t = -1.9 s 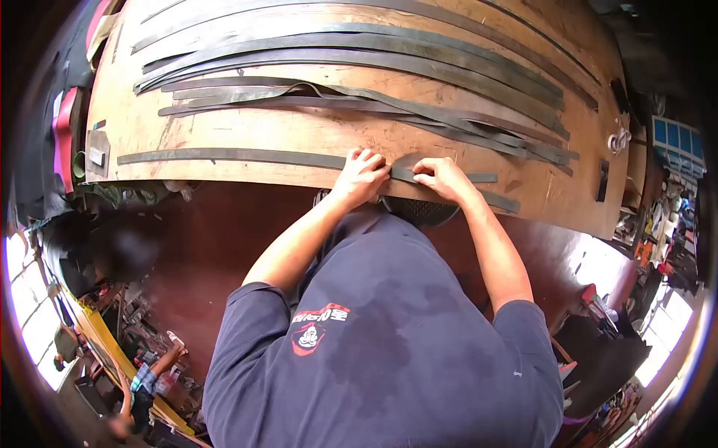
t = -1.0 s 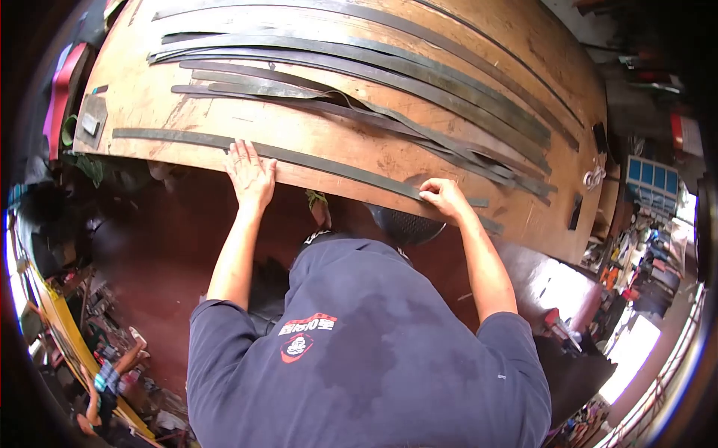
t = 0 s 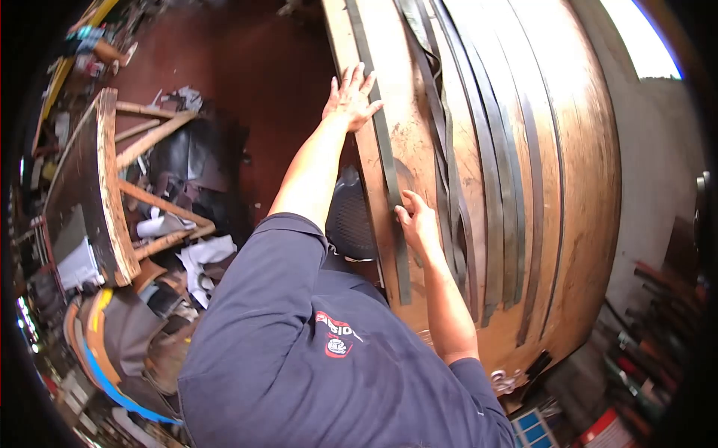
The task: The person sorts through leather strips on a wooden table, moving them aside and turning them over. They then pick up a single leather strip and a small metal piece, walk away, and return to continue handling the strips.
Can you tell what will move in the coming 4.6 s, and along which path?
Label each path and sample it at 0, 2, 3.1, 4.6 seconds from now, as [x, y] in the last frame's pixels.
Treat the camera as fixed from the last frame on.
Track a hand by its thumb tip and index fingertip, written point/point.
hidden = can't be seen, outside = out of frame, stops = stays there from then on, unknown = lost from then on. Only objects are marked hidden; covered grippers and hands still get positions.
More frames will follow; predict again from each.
right hand: [397, 211]/[405, 193] [394, 212]/[395, 200] [394, 210]/[396, 198] [404, 253]/[404, 236]

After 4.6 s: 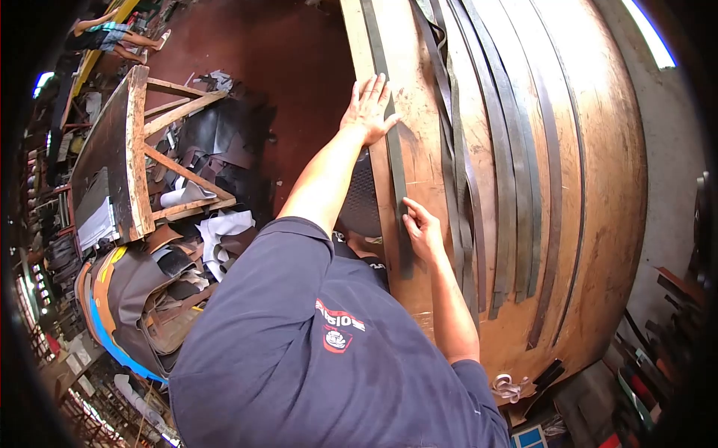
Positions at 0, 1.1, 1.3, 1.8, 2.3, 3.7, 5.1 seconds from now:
dark green leather strip: [381, 76] [385, 88] [386, 88] [382, 81] [384, 63] [397, 115] [393, 101]
right hand: [403, 218]/[404, 200] [404, 215]/[405, 201] [404, 215]/[405, 201] [406, 214]/[409, 200] [406, 215]/[408, 202] [411, 232]/[414, 232] [431, 295]/[430, 295]

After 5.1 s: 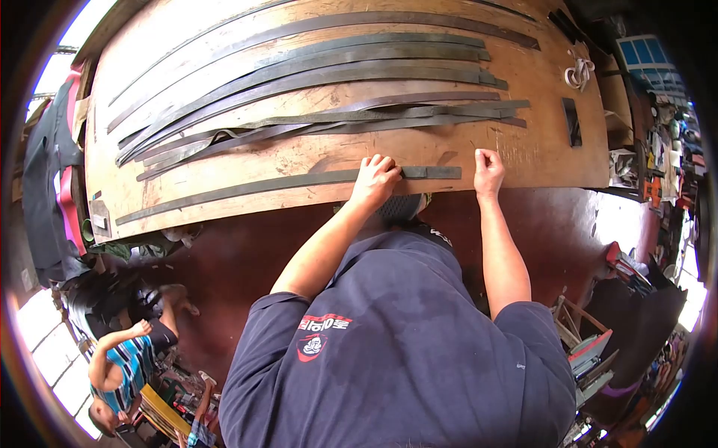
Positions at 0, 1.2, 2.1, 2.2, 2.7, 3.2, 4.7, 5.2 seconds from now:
dark green leather strip: [286, 181] [281, 189] [266, 178] [266, 176] [240, 177] [242, 185] [241, 157] [256, 152]
left hand: [398, 180]/[399, 171] [411, 181]/[415, 168] [415, 192]/[391, 169] [430, 193]/[413, 165] [284, 194]/[255, 183] [149, 204]/[137, 212] [273, 213]/[253, 188] [294, 220]/[280, 191]
right hand: [477, 151]/[477, 152] [450, 182]/[445, 171] [441, 204]/[432, 172] [439, 205]/[429, 172] [430, 202]/[432, 168] [420, 198]/[433, 170] [429, 189]/[447, 166] [344, 216]/[345, 185]

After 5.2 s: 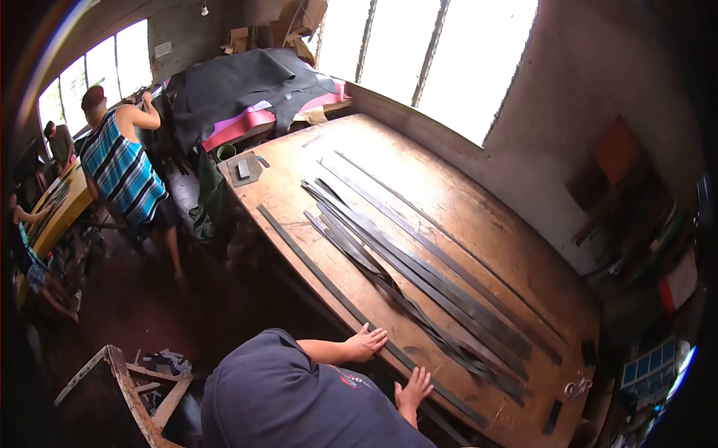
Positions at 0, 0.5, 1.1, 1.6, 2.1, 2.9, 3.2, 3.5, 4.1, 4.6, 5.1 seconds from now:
dark green leather strip: [342, 300] [348, 332] [389, 246] [438, 260] stops
left hand: [371, 358]/[386, 338] [321, 300]/[327, 288] [333, 150]/[339, 148] [310, 214]/[301, 204] [290, 226]/[281, 217] [293, 290]/[284, 286] [296, 318]/[285, 318] [293, 319]/[282, 320] [300, 347]/[287, 346] [310, 307]/[302, 304] [342, 261]/[335, 245]
right hand: [396, 384]/[418, 369] [491, 360]/[496, 354] [592, 303]/[598, 280] [469, 365]/[489, 364] [426, 400]/[435, 410] [481, 328]/[493, 329] [513, 319]/[522, 322] [519, 317]/[530, 319] [527, 316]/[530, 322] [444, 354]/[457, 342] [452, 364]/[467, 358]

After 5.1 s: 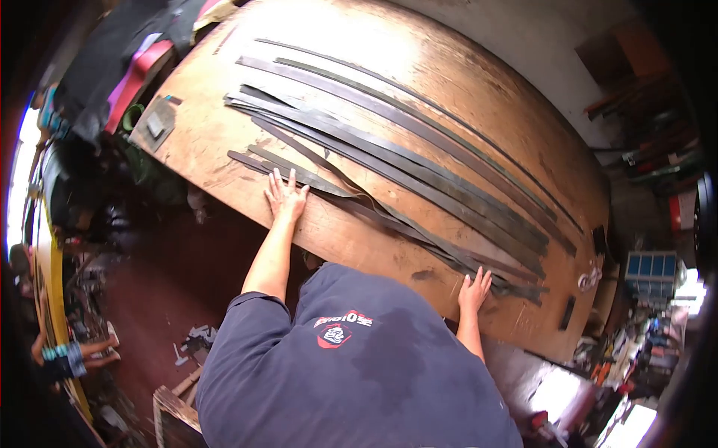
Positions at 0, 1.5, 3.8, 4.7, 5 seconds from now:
dark brown leather strip: [368, 198] [491, 236] hidden [429, 281] [402, 284]
twisted brown leather strip: [365, 213] [373, 215] hidden [395, 215] [395, 215]
pair of olive green leather strips: [393, 224] [398, 229] hidden [458, 257] [458, 257]
left hand: [307, 187]/[291, 169] [318, 185]/[312, 165] unknown
right hand: [468, 278]/[483, 269] [553, 230]/[549, 225] unknown

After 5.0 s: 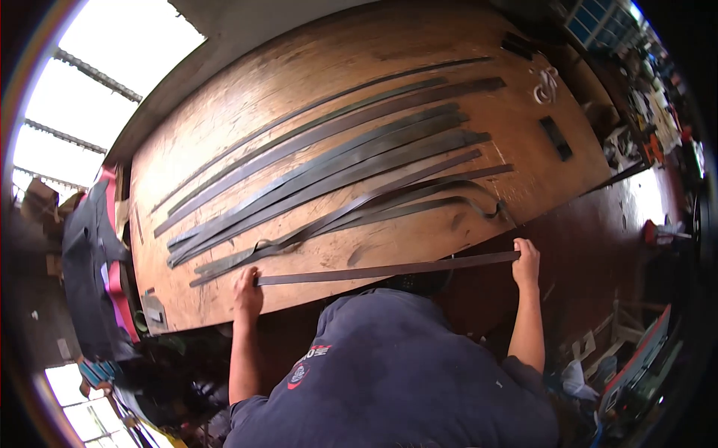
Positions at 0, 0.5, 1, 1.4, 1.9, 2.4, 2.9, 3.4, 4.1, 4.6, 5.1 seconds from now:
dark brown leather strip: [353, 274] [355, 261] [362, 272] [366, 270] [366, 270] [366, 270] [346, 270] [328, 272] [318, 260] [335, 258] [335, 258]
pair of olive green leather strips: [359, 218] [359, 218] [359, 218] [375, 214] [384, 211] [372, 212] [355, 220] [335, 227] stops
left hand: [255, 275]/[256, 270] [209, 306]/[209, 303] [244, 299]/[234, 281] [259, 306]/[245, 294] [265, 311]/[249, 301] [273, 299]/[256, 287] [270, 295]/[258, 288] [267, 293]/[253, 291] [245, 286]/[227, 290] [240, 292]/[223, 289] [242, 291]/[225, 287]
right hand: [519, 244]/[517, 241] [511, 219]/[510, 212] [518, 209]/[527, 181] [510, 177]/[511, 159] [502, 173]/[502, 161] [495, 177]/[501, 172] [518, 171]/[524, 158] [446, 235]/[463, 215] [422, 213]/[445, 198] [433, 307]/[452, 307] [404, 318]/[414, 318]

